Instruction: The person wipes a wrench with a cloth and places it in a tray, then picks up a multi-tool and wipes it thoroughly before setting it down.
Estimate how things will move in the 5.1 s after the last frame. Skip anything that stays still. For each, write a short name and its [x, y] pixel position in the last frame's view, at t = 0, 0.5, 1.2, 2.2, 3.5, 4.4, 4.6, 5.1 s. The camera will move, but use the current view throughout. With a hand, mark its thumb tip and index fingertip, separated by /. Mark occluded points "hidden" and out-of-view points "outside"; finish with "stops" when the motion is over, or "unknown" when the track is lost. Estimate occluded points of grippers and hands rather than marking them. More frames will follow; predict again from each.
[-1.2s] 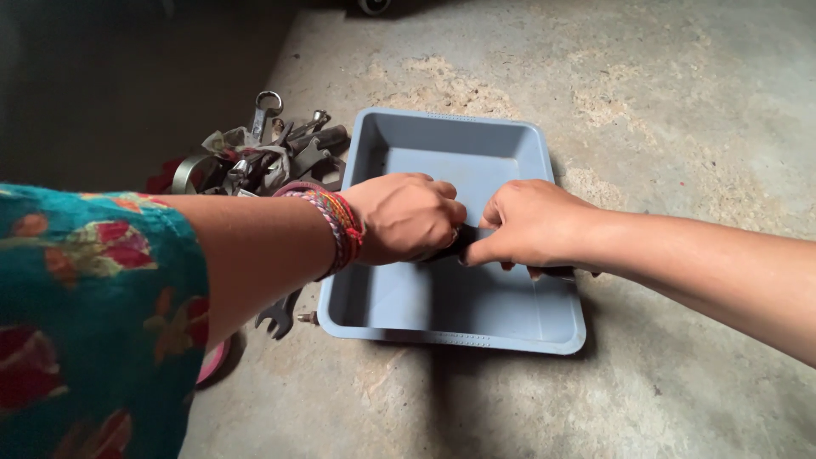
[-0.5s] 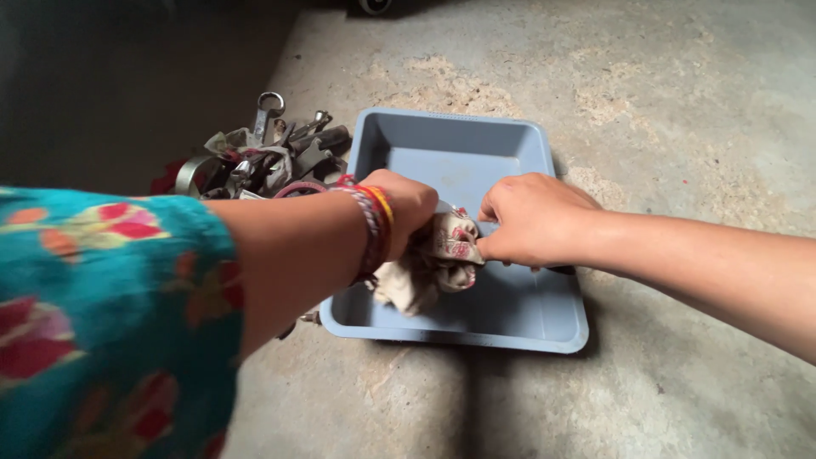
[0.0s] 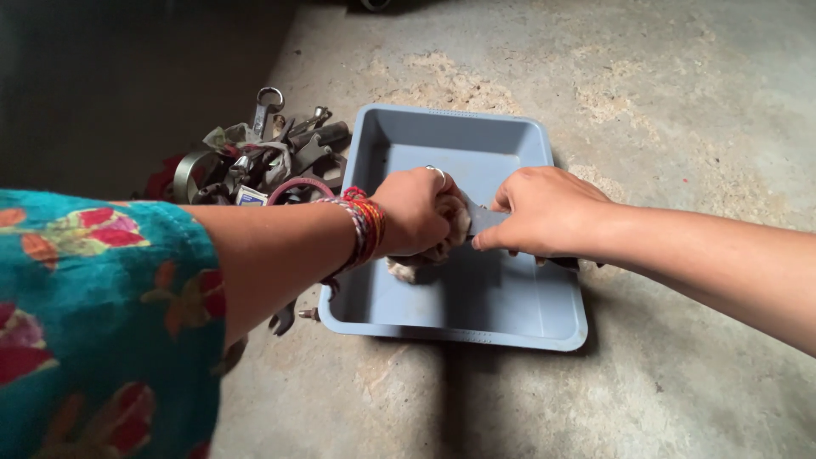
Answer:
dark flat multi-tool wrench: [485, 221] [480, 232] [491, 221] [493, 210] [430, 133] [453, 207] [456, 211] [457, 216]
beige cloth with red print: [431, 237] [434, 247] [446, 222] [456, 201] [438, 193] [421, 240] [417, 249] [397, 257]
left hand: [440, 224]/[456, 210] [435, 243]/[438, 239] [446, 211]/[435, 197] [439, 236]/[455, 183] [436, 162]/[432, 114] [430, 185]/[421, 192] [429, 193]/[432, 203] [440, 199]/[430, 218]
right hand: [480, 246]/[526, 240] [470, 259]/[502, 249] [480, 250]/[500, 234] [478, 196]/[477, 213] [507, 105]/[467, 144] [489, 248]/[487, 217] [493, 252]/[494, 218] [493, 258]/[501, 221]

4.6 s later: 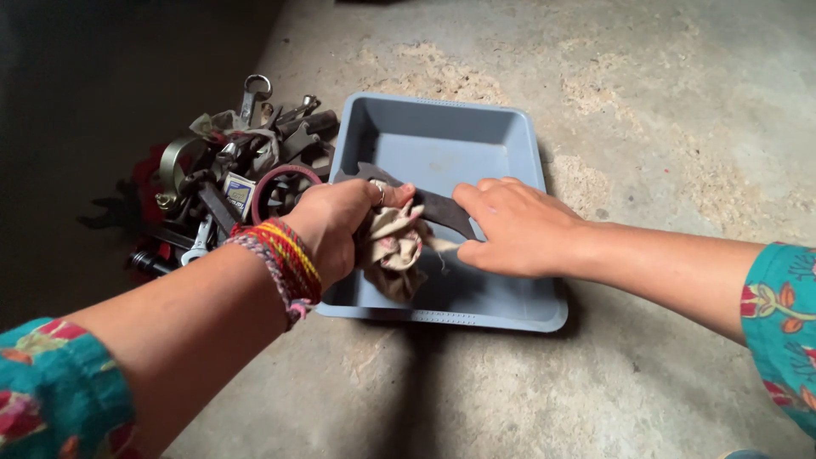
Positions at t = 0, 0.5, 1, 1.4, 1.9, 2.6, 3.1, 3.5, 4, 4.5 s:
dark flat multi-tool wrench: [433, 207] [435, 211] [459, 210] [461, 210] [447, 215] [451, 195] [450, 221] [448, 214] [455, 232] [453, 232]
beige cloth with red print: [395, 246] [373, 256] [344, 250] [419, 215] [393, 213] [410, 182] [401, 216] [402, 207] [423, 226] [425, 227]
left hand: [406, 190]/[409, 199] [415, 198]/[406, 216] [390, 212]/[343, 200] [411, 244]/[427, 195] [382, 215]/[402, 210] [407, 190]/[417, 187] [384, 219]/[403, 209] [395, 215]/[409, 196] [415, 232]/[422, 232] [408, 236]/[428, 238]
right hand: [470, 247]/[472, 213] [470, 253]/[480, 215] [487, 245]/[501, 227] [472, 243]/[487, 245] [473, 252]/[487, 254] [471, 229]/[480, 234] [490, 262]/[487, 257] [489, 252]/[488, 250] [486, 269]/[486, 268] [482, 266]/[478, 267]

